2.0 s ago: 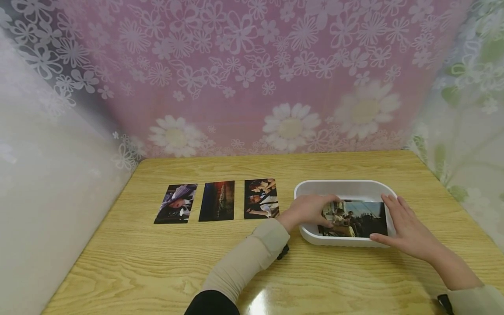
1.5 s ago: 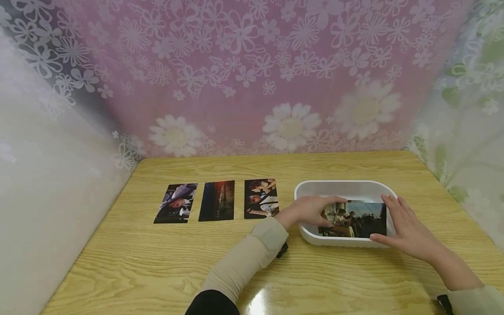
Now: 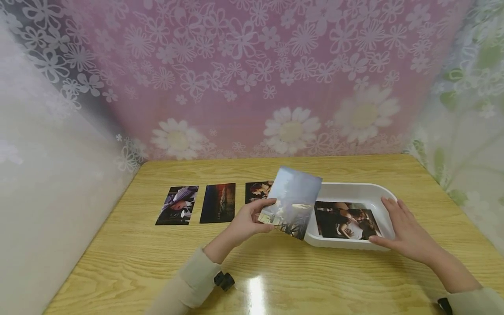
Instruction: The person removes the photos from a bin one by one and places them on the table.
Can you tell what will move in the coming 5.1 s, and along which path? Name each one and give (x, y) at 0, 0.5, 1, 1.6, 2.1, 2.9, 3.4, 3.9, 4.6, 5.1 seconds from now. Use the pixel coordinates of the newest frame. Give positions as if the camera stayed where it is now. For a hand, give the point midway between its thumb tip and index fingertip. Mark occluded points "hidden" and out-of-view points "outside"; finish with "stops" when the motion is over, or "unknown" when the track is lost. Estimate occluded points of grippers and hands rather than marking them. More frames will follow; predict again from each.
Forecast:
photo of an outdoor scene with blue sky: (291, 202) (264, 243) (263, 252) (264, 255) (264, 254) (267, 263) stops
left hand: (281, 212) (262, 246) (260, 258) (260, 261) (260, 263) (309, 210) (342, 206) (349, 220) stops

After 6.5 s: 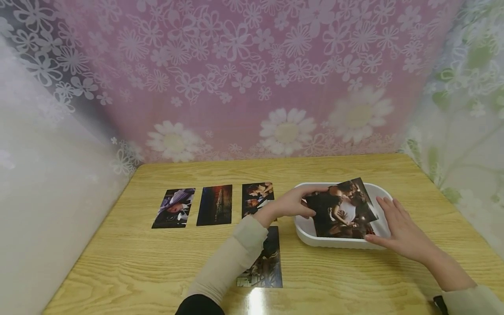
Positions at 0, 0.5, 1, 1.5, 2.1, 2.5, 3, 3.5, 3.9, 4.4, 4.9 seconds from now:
photo of a dancing couple: (341, 206) (304, 202) (236, 220) (208, 252) (205, 259) (207, 261) (209, 261) (208, 256) stops
left hand: (327, 201) (292, 203) (233, 223) (204, 253) (202, 267) (204, 271) (205, 271) (239, 241) (285, 223) (328, 209) (346, 211)

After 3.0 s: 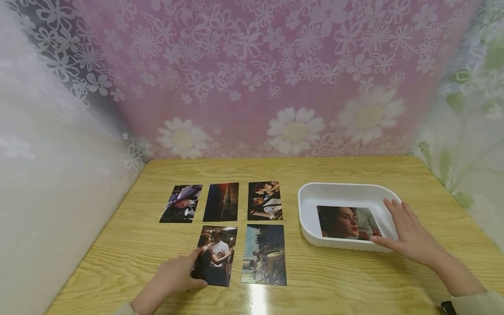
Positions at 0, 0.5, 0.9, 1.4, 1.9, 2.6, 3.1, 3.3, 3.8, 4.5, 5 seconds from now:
close-up photo of a woman's face: (349, 223) (349, 223) (349, 223) (349, 223) (349, 222) (349, 222) (351, 223) (353, 222) (357, 223) (348, 209) (302, 193)
left hand: (210, 266) (244, 238) (290, 222) (334, 210) (353, 212) (344, 221) (344, 222) (347, 221) (350, 215) (339, 205) (293, 199)

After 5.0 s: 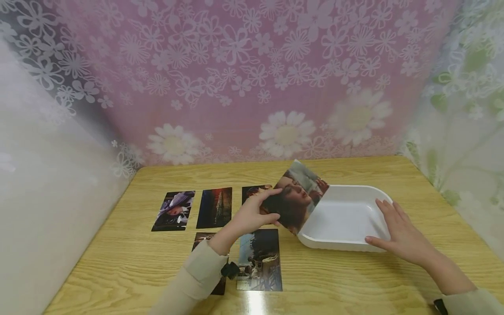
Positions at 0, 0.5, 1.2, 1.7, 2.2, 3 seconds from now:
close-up photo of a woman's face: (295, 197) (217, 220) (156, 258) (156, 264) stops
left hand: (286, 202) (212, 228) (152, 266) (151, 272) stops

